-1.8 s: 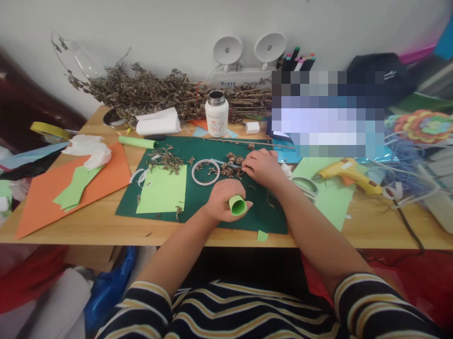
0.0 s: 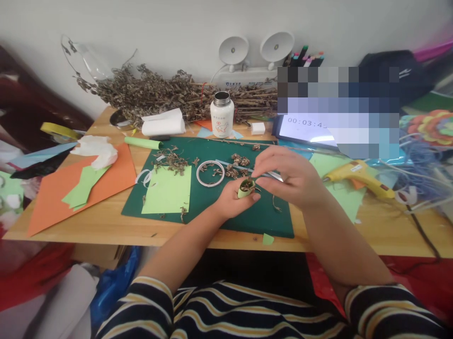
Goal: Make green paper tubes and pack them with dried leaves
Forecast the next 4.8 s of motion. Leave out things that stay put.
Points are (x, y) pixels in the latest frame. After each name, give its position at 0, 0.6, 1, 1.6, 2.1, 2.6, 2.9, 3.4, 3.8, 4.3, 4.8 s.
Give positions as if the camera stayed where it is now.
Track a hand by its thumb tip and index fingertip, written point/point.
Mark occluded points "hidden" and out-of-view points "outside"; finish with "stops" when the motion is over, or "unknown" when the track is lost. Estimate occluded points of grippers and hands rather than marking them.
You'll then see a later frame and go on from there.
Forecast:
green paper tube: (246, 189) (246, 189) (245, 187) (248, 204) (250, 217) (240, 198) (242, 195) (240, 192) (240, 189) stops
clump of dried leaves: hidden (259, 164) (259, 164) (262, 161) (266, 155) (249, 187) (252, 175) (242, 184) hidden hidden hidden
left hand: (260, 196)/(247, 199) (261, 196)/(246, 200) (260, 196)/(247, 199) (264, 211)/(251, 209) (265, 220)/(253, 216) (259, 203)/(249, 200) (257, 203)/(248, 201) (258, 199)/(246, 198) (259, 198)/(254, 193) (256, 197)/(246, 197) (257, 198)/(249, 198)
right hand: (257, 179)/(252, 183) (273, 185)/(260, 189) unknown

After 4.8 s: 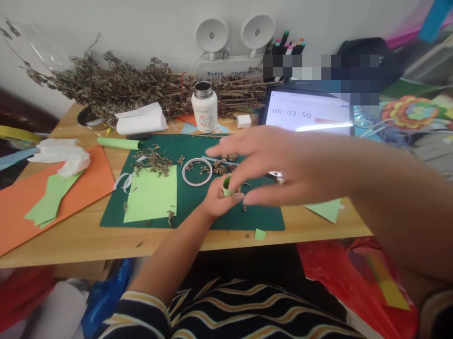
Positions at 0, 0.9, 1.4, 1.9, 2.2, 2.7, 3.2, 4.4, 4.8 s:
large clump of dried leaves: (229, 156) (240, 140) (233, 177) (228, 186) (226, 186) (234, 179) (228, 182) (234, 182) hidden
left hand: (246, 196)/(238, 196) (245, 197)/(237, 195) (245, 194)/(235, 197) (245, 195)/(233, 198) (245, 194)/(232, 199) (246, 194)/(236, 196) (245, 194)/(234, 195) (246, 195)/(237, 196) (241, 204)/(236, 196)
right hand: (242, 198)/(242, 192) (237, 147)/(233, 144) (227, 185)/(224, 177) (233, 179)/(228, 173) (231, 189)/(235, 191) (246, 178)/(235, 179) (229, 182)/(233, 183) (244, 186)/(233, 185) (231, 203)/(235, 192)

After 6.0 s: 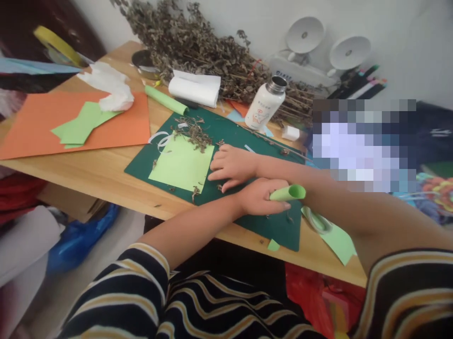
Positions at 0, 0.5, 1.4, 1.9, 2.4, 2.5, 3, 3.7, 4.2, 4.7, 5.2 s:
green paper tube: (288, 193) (287, 196) (282, 194) (284, 193) (289, 197) (287, 195) (289, 198) (289, 198) (286, 194) (278, 189) (277, 188)
small dried leaf sprig: hidden hidden hidden hidden hidden hidden hidden (197, 136) (237, 132) (301, 186) (281, 183)
left hand: (293, 210)/(276, 204) (288, 210)/(277, 203) (289, 207)/(279, 201) (289, 207)/(276, 202) (293, 210)/(278, 204) (293, 210)/(278, 204) (292, 209)/(277, 202) (292, 211)/(279, 203) (289, 207)/(277, 203) (285, 202)/(275, 199) (285, 201)/(273, 200)
right hand: (222, 195)/(215, 181) (305, 179)/(302, 181) (319, 197)/(295, 198) (220, 148)/(214, 140) (214, 126)/(210, 131) (213, 127)/(205, 131) (203, 134)/(191, 135) (197, 140)/(197, 140) (240, 132)/(234, 138) (315, 188)/(305, 191) (329, 177)/(306, 179)

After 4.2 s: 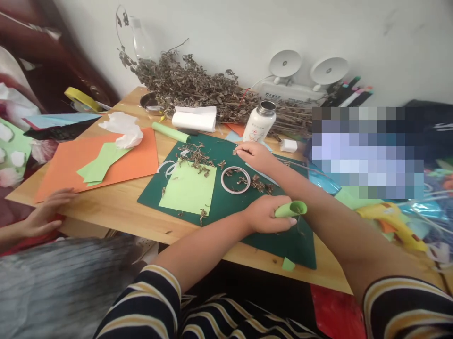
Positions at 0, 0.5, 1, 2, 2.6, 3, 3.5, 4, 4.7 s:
green paper tube: (291, 209) (283, 205) (281, 203) hidden (283, 205) (284, 203) (282, 201) stops
small dried leaf sprig: (236, 152) (301, 203) (284, 198) hidden hidden hidden hidden hidden hidden
right hand: (239, 152)/(234, 157) (314, 205)/(307, 207) (324, 194)/(303, 198) (289, 199)/(280, 189) (289, 219)/(282, 211) (349, 201)/(322, 199) (287, 224)/(287, 220) (281, 221)/(280, 222) (290, 213)/(291, 214)

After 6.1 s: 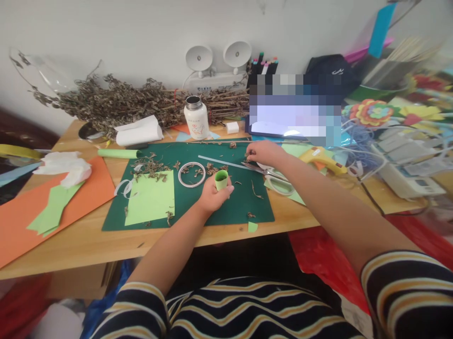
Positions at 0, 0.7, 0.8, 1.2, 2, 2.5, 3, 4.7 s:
clump of dried leaves: (250, 153) (213, 180) (215, 176) (215, 179) (224, 176) (221, 180) hidden hidden
small clump of dried leaves: (233, 145) (233, 145) (233, 145) (233, 145) hidden hidden hidden (218, 181)
right hand: (249, 157)/(248, 157) (220, 178)/(220, 181) (223, 177)/(224, 182) (223, 174)/(229, 176) (234, 179)/(216, 172) (234, 187)/(223, 184) (225, 180)/(230, 182) (220, 190)/(226, 189)

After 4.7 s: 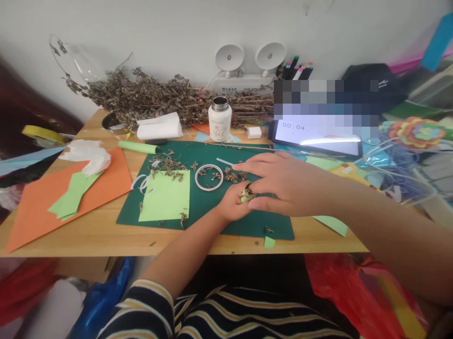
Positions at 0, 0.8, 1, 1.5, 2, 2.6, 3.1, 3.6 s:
right hand: (248, 201)/(250, 199) (256, 193)/(243, 189) (249, 194)/(246, 196) (244, 211)/(252, 204) (254, 221)/(270, 207) (261, 169)/(249, 181) (234, 177)/(226, 169) (235, 175)/(235, 178)

